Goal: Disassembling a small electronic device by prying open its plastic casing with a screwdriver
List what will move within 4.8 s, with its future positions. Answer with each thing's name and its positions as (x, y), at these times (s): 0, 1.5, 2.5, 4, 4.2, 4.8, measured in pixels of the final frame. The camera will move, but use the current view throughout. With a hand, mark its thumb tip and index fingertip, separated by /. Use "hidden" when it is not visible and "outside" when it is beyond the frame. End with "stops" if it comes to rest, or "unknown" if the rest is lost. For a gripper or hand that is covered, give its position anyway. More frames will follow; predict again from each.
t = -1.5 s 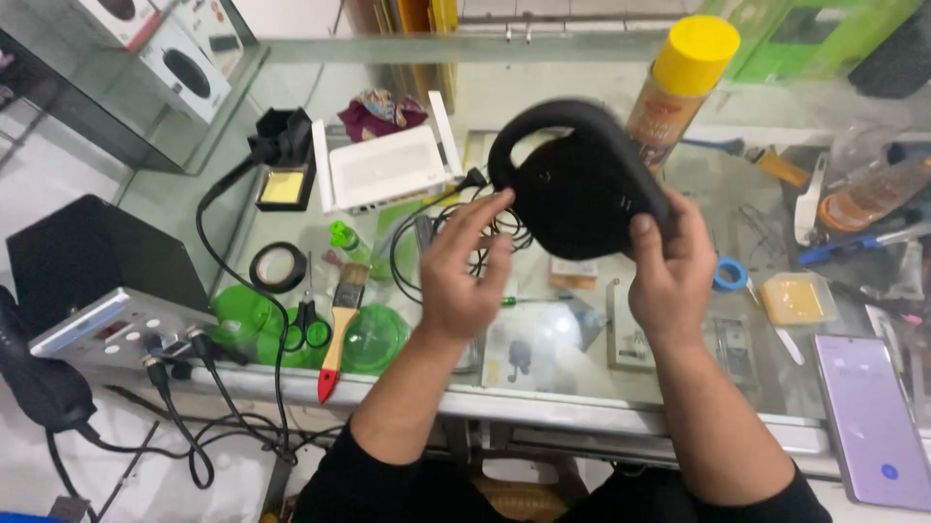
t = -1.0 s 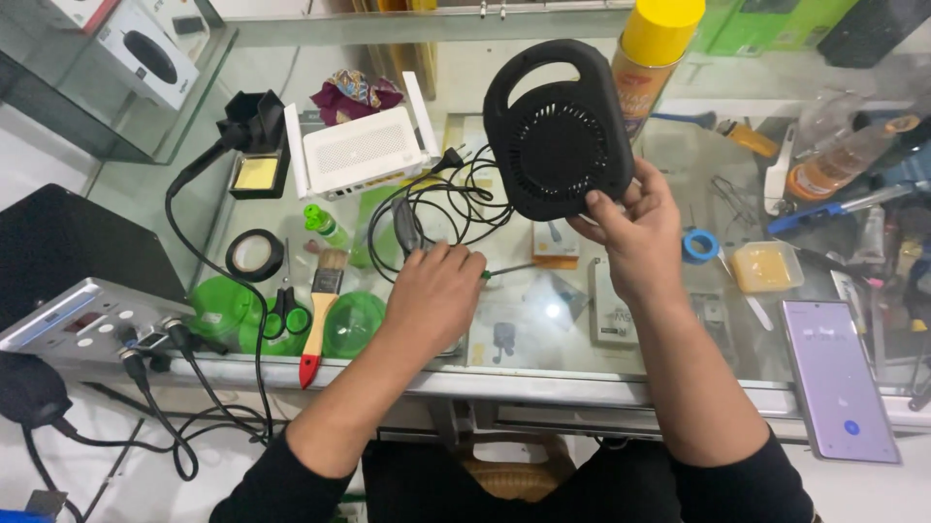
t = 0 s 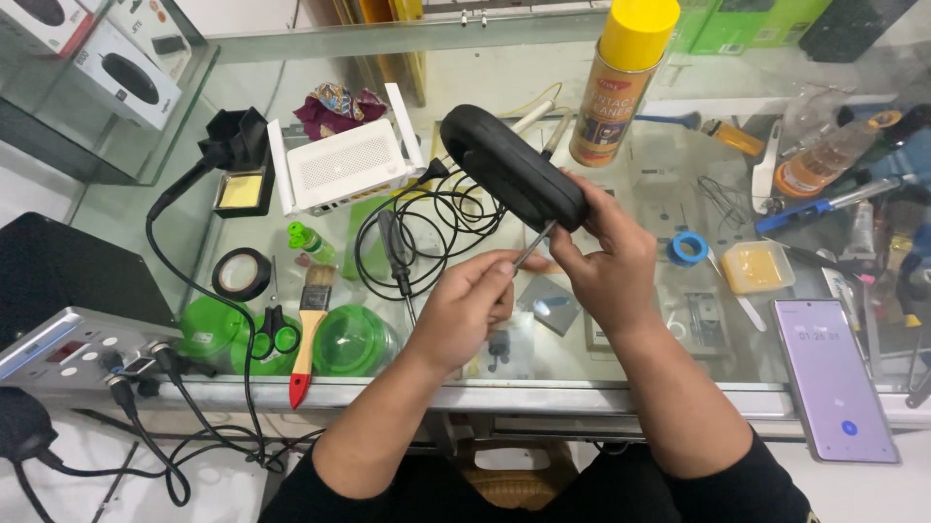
black extension cord reel with blue socket face: (514, 169) (487, 184) (510, 170) (506, 175) (501, 173) (508, 168)
green-handled screwdriver: (516, 264) (509, 264) (520, 245) (515, 249) (492, 272) hidden
left hand: (509, 265)/(539, 261) (501, 267)/(525, 284) (501, 256)/(512, 235) (512, 259)/(510, 247) (503, 253)/(521, 273) (489, 194)/(477, 214)
right hand: (557, 219)/(572, 176) (531, 240)/(545, 196) (539, 232)/(561, 191) (538, 237)/(559, 199) (532, 238)/(556, 197) (540, 230)/(571, 190)

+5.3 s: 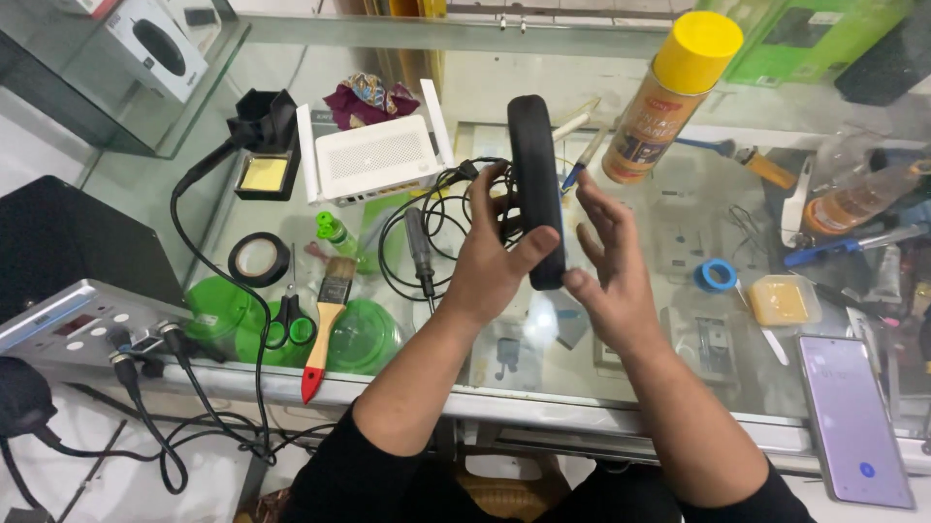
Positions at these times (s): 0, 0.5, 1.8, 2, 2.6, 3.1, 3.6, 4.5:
black extension cord reel with blue socket face: (537, 189) (553, 211) (562, 213) (562, 215) (582, 186) (569, 195) (562, 191) (536, 178)
left hand: (554, 228)/(500, 167) (574, 239)/(528, 173) (572, 251)/(536, 181) (572, 250)/(535, 180) (589, 282)/(542, 196) (571, 259)/(539, 176) (566, 248)/(544, 177) (538, 218)/(516, 186)
right hand: (561, 280)/(587, 190) (566, 278)/(564, 192) (570, 272)/(571, 202) (589, 279)/(574, 237) (621, 240)/(583, 200) (597, 255)/(578, 234) (592, 248)/(566, 227) (556, 264)/(580, 224)

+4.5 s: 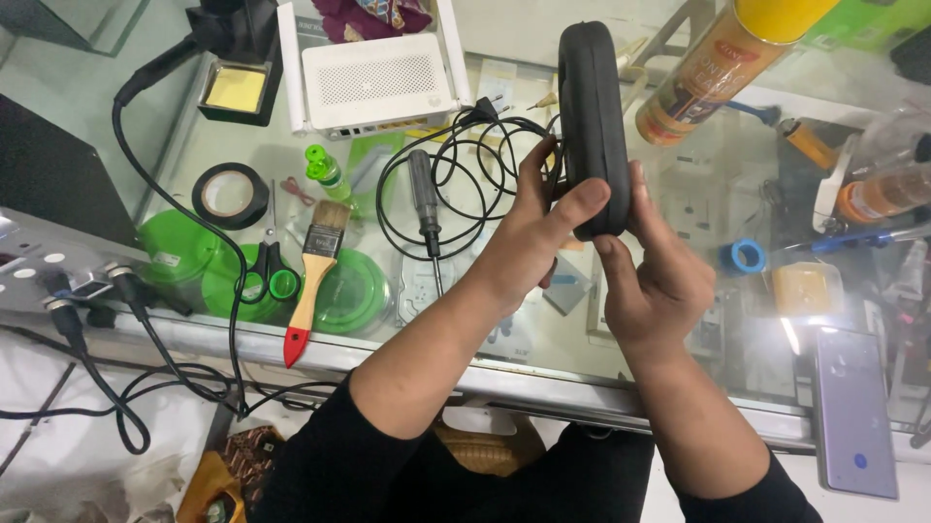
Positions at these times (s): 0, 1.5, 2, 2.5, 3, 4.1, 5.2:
black extension cord reel with blue socket face: (594, 131) (635, 117) (603, 143) (562, 178) (546, 185) (545, 191) (805, 213)
green-handled screwdriver: hidden (556, 236) (583, 226) (551, 240) (527, 269) (505, 289) hidden
left hand: (607, 184)/(556, 138) (556, 269)/(578, 238) (590, 255)/(606, 225) (533, 282)/(563, 244) (538, 293)/(570, 302) (534, 284)/(553, 312) (381, 298)/(392, 255)
right hand: (601, 238)/(640, 194) (686, 184)/(697, 151) (642, 202)/(676, 152) (582, 248)/(615, 182) (572, 259)/(604, 200) (567, 264)/(606, 210) (847, 321)/(838, 249)

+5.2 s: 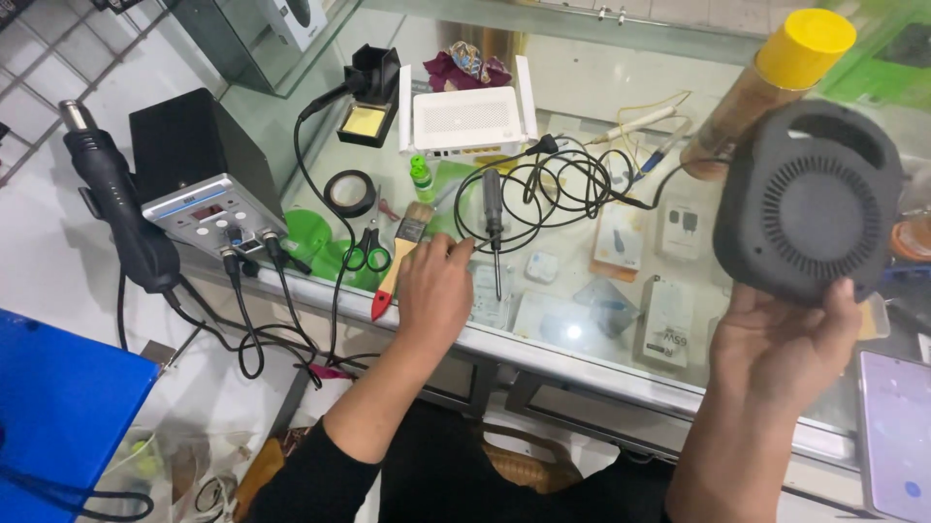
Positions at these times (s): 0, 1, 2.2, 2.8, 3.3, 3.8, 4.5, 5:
black extension cord reel with blue socket face: (807, 202) (850, 295) (725, 195) (728, 140) (798, 174) (726, 134) (718, 116) (706, 94)
gray-handled screwdriver: (493, 225) (445, 205) (464, 188) stops
left hand: (456, 270)/(468, 238) (442, 252)/(434, 212) (607, 226)/(585, 133) (717, 249)/(739, 189) (672, 187)/(704, 152) (650, 196)/(667, 140) (657, 203)/(672, 122) (650, 183)/(660, 98)
right hand: (840, 283)/(843, 237) (867, 377)/(877, 320) (773, 258)/(828, 193) (790, 152)/(831, 121) (914, 169)/(919, 126) (773, 146)/(849, 95) (714, 132)/(758, 113) (724, 130)/(775, 88)

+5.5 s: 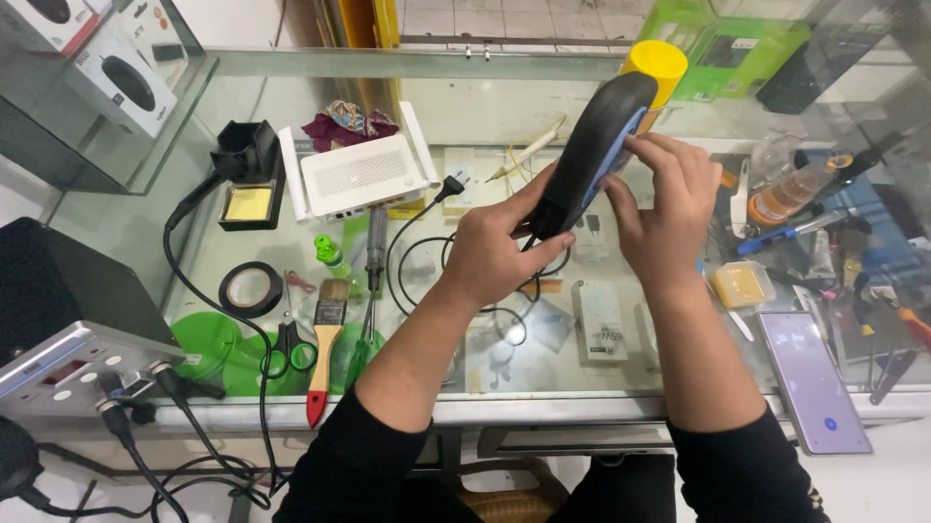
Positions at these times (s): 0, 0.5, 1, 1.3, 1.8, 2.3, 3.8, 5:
black extension cord reel with blue socket face: (594, 155) (590, 170) (574, 180) (569, 180) (558, 198) (569, 200) (308, 153) (548, 211)
black power cord with plug: (465, 283) (465, 283) (465, 283) (465, 283) (465, 283) (465, 283) (609, 323) (548, 312)
left hand: (567, 241)/(556, 161) (565, 233)/(565, 161) (561, 222)/(553, 168) (548, 211)/(547, 171) (544, 204)/(545, 147) (565, 218)/(561, 150) (330, 200)/(316, 151) (559, 289)/(530, 152)
right hand: (595, 169)/(626, 137) (610, 174)/(613, 154) (596, 180)/(600, 168) (591, 186)/(595, 175) (580, 193)/(570, 190) (583, 188)/(567, 215) (713, 307)/(703, 306) (569, 189)/(579, 177)

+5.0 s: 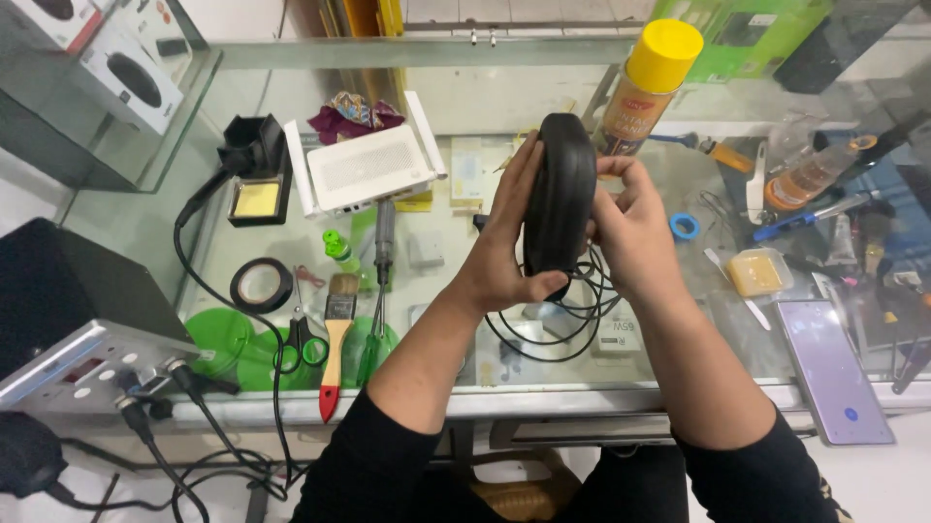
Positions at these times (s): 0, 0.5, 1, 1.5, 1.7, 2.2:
black extension cord reel with blue socket face: (559, 203) (510, 180) (489, 173) (518, 194) (522, 199) (527, 198)
left hand: (571, 284)/(540, 143) (523, 225)/(483, 131) (509, 205)/(457, 131) (505, 248)/(502, 138) (492, 239)/(511, 155) (490, 227)/(535, 186)
right hand: (580, 179)/(590, 167) (555, 279)/(546, 260) (523, 290)/(523, 276) (557, 211)/(531, 201) (554, 200)/(538, 200) (571, 186)/(535, 198)

